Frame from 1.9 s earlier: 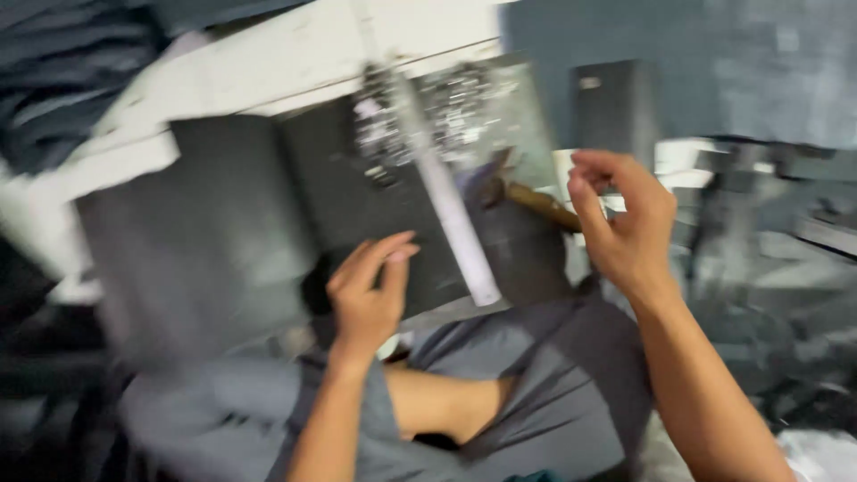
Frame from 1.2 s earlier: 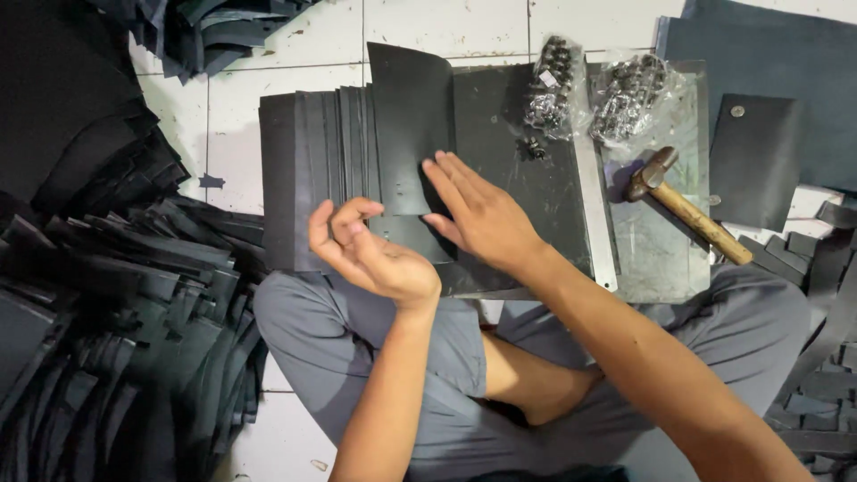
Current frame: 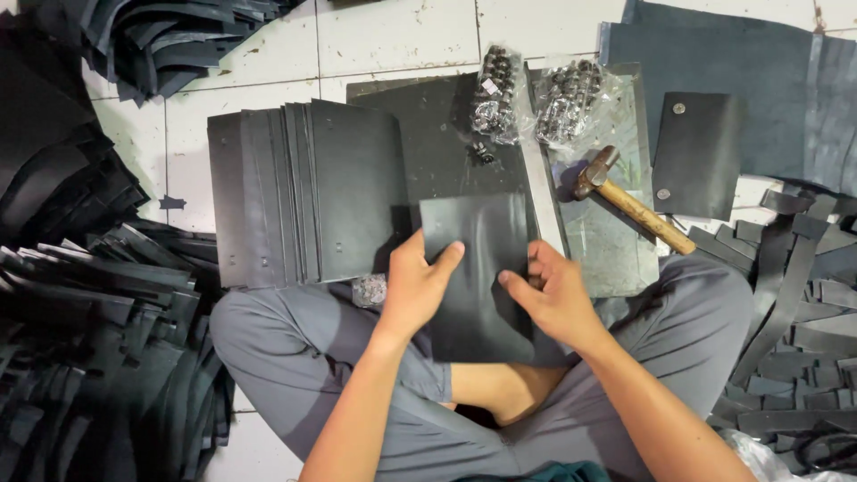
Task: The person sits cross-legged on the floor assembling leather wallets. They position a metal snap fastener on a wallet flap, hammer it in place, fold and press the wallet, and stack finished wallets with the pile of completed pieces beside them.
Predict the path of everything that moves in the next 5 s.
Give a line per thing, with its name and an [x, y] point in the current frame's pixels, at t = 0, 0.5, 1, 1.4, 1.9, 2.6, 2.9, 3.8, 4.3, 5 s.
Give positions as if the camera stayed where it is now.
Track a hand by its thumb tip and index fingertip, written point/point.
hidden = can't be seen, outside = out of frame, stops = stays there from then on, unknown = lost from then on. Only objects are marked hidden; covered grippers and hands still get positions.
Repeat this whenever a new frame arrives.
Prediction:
single black leather wallet piece: [482, 278] [472, 273] [479, 256] [485, 252] stops
small metal snap fastener parts: [481, 153] [481, 153] [510, 173] [509, 228] [499, 231] [496, 219] [496, 223] [481, 219] [505, 226] [495, 227]
left hand: [463, 246]/[459, 235] [470, 242]/[438, 208] [474, 226]/[441, 183] [505, 234]/[505, 216] [488, 227]/[492, 224] [477, 230]/[476, 216] [479, 229]/[475, 221] [467, 214]/[477, 224] [497, 226]/[497, 225] [474, 217]/[485, 234]
right hand: [506, 276]/[514, 265] [477, 179]/[492, 157] [507, 178]/[511, 165] [503, 232]/[509, 221] [502, 239]/[503, 220] [494, 230]/[495, 216] [502, 233]/[497, 225] [569, 189]/[571, 165] [512, 229]/[508, 220] [503, 232]/[500, 231]

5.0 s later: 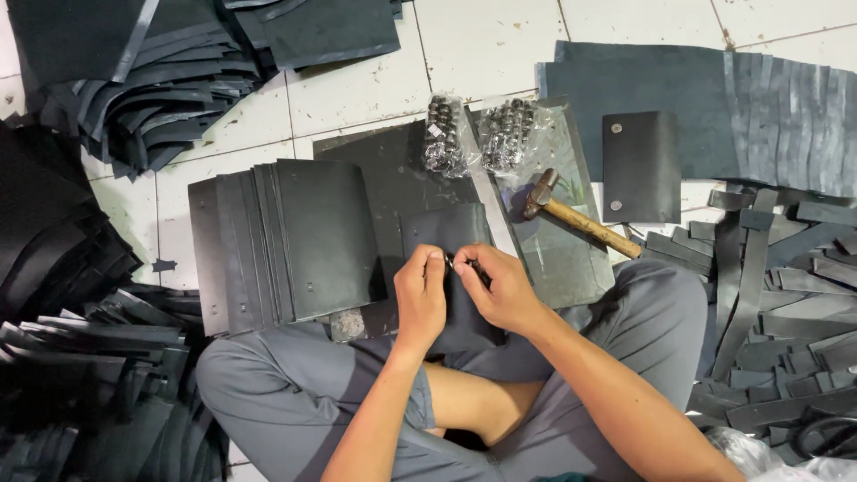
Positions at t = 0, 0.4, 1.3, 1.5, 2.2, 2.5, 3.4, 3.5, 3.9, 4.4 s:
small metal snap fastener parts: [450, 261] [420, 242] [440, 242] [444, 242] [413, 214] [426, 192] [422, 206] [425, 204] [433, 202] [438, 205]
left hand: [434, 255]/[447, 269] [410, 242]/[426, 250] [429, 256]/[431, 241] [443, 259]/[437, 247] [414, 231]/[418, 228] [414, 207]/[422, 200] [415, 218]/[418, 215] [418, 217]/[419, 215] [427, 209]/[421, 202] [430, 210]/[429, 203]
right hand: [459, 265]/[458, 264] [491, 239]/[489, 236] [450, 254]/[446, 249] [458, 251]/[452, 245] [448, 217]/[450, 207] [442, 203]/[438, 190] [434, 210]/[432, 205] [439, 209]/[436, 204] [449, 203]/[448, 193] [451, 208]/[445, 205]

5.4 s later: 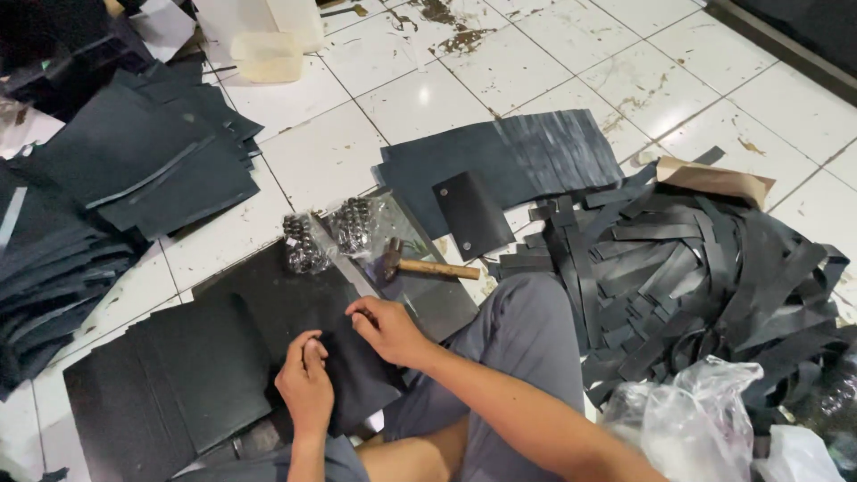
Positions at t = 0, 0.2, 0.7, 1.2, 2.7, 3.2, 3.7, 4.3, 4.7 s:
single black leather wallet piece: [351, 368] [351, 368] [348, 344] [344, 336] [343, 371] [248, 368] hidden hidden hidden
stack of black leather wallet pieces: [194, 378] [194, 378] [194, 378] [194, 378] [194, 378] [194, 378] [204, 377] [237, 353] [228, 369]
left hand: [312, 346]/[319, 334] [313, 343]/[314, 334] [325, 348]/[296, 316] outside [333, 379]/[322, 372] [77, 391]/[60, 393] [183, 386]/[162, 373] [257, 356]/[211, 352] [238, 372]/[206, 362]
right hand: [358, 319]/[352, 315] [358, 330]/[346, 317] [374, 313]/[368, 288] [357, 321]/[349, 306] [340, 347]/[356, 350] [242, 366]/[271, 332] [235, 366]/[256, 340] [338, 318]/[330, 301] [497, 240]/[533, 232]

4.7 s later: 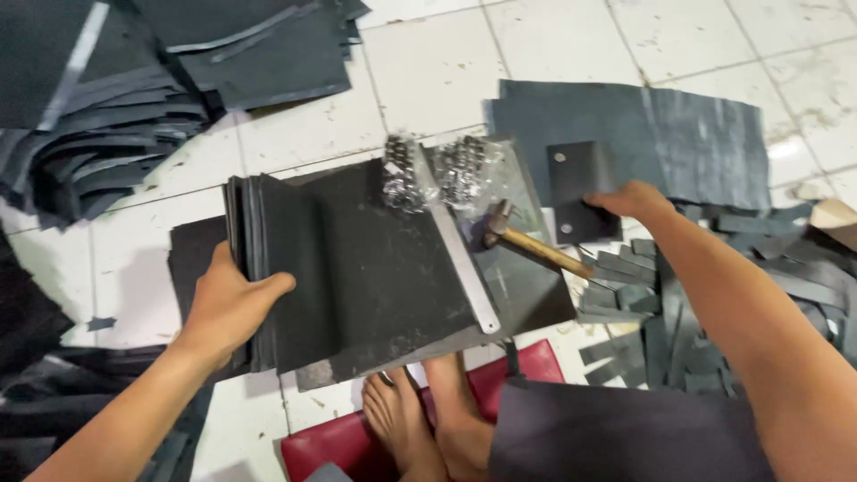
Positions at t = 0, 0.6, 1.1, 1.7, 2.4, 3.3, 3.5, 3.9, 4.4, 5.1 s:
stack of black leather wallet pieces: [279, 272] [260, 272] [127, 224] [280, 359] [382, 287] [398, 320] [391, 343] [378, 334] [333, 317] [331, 310]
left hand: [292, 280]/[253, 257] [252, 294]/[246, 252] [174, 174]/[129, 130] [244, 355]/[240, 295] [345, 273]/[329, 260] [277, 401]/[258, 369] [323, 337]/[313, 324] [358, 306]/[320, 293] [326, 295]/[296, 284] [313, 291]/[290, 284]
right hand: [582, 198]/[621, 200] [622, 184]/[642, 186] [425, 192]/[429, 171] [388, 242]/[346, 249] [403, 270]/[399, 224] [428, 307]/[425, 297] [426, 320]/[423, 299] [372, 335]/[396, 287] [394, 319]/[403, 332] [408, 346]/[406, 337]

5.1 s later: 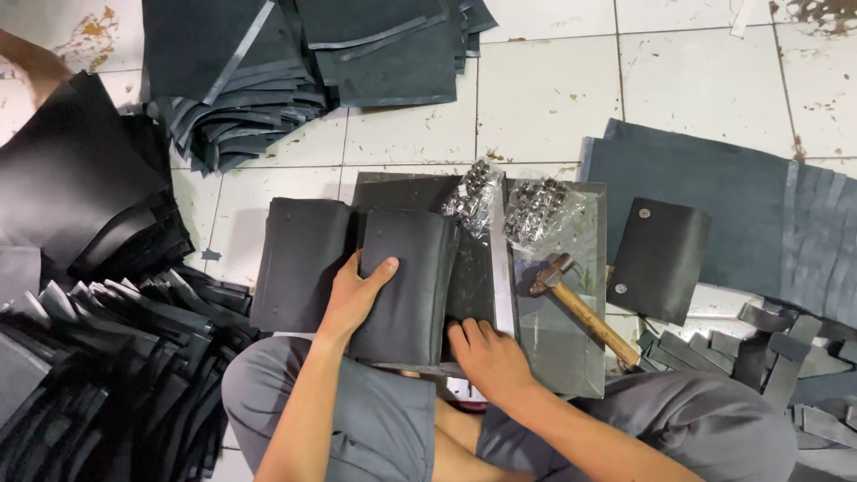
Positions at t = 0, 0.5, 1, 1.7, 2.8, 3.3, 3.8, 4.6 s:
stack of black leather wallet pieces: [402, 287] [404, 300] [423, 329] [356, 278] [296, 256] [284, 250] stops
left hand: [391, 266]/[374, 255] [398, 274]/[370, 259] [396, 295]/[384, 283] [337, 262]/[314, 238] [275, 250]/[278, 241] [260, 241]/[270, 238] [267, 232]/[257, 211] [251, 253]/[233, 215]
right hand: [462, 339]/[462, 331] [458, 307]/[451, 305] [484, 285]/[453, 304] [359, 257]/[408, 258] [299, 251]/[345, 262] [270, 259]/[335, 246] [300, 250]/[333, 242] [301, 261]/[338, 249]

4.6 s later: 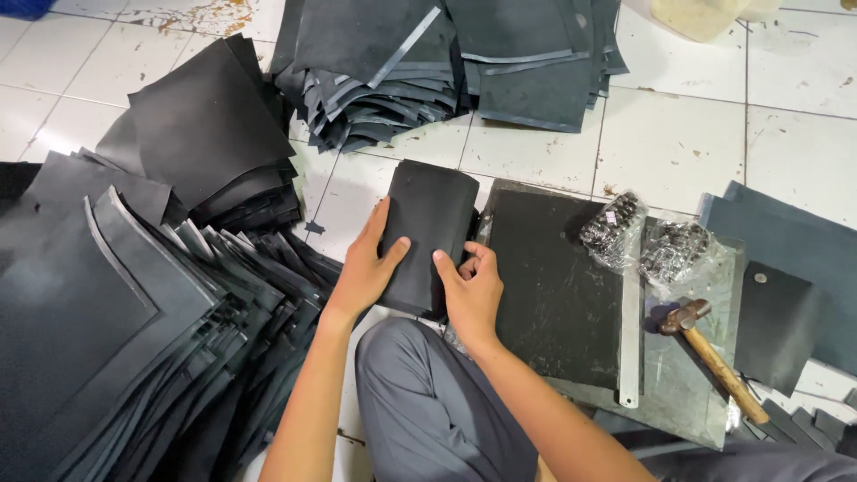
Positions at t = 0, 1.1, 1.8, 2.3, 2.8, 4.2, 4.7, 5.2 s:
single black leather wallet piece: hidden [543, 298] [560, 325] [560, 325] [560, 325] [560, 325] [536, 322] [581, 347]
left hand: [407, 237]/[388, 196] [509, 300]/[517, 271] [587, 333]/[592, 306] [594, 318]/[602, 313] [552, 259]/[569, 231] [535, 258]/[538, 254] [548, 322]/[530, 282] [558, 307]/[562, 290]
right hand: [435, 255]/[464, 252] [577, 346]/[578, 325] [611, 327]/[611, 314] [609, 332]/[613, 325] [611, 332]/[610, 328] [623, 325]/[619, 323] [622, 325]/[615, 314] [614, 328]/[606, 311]

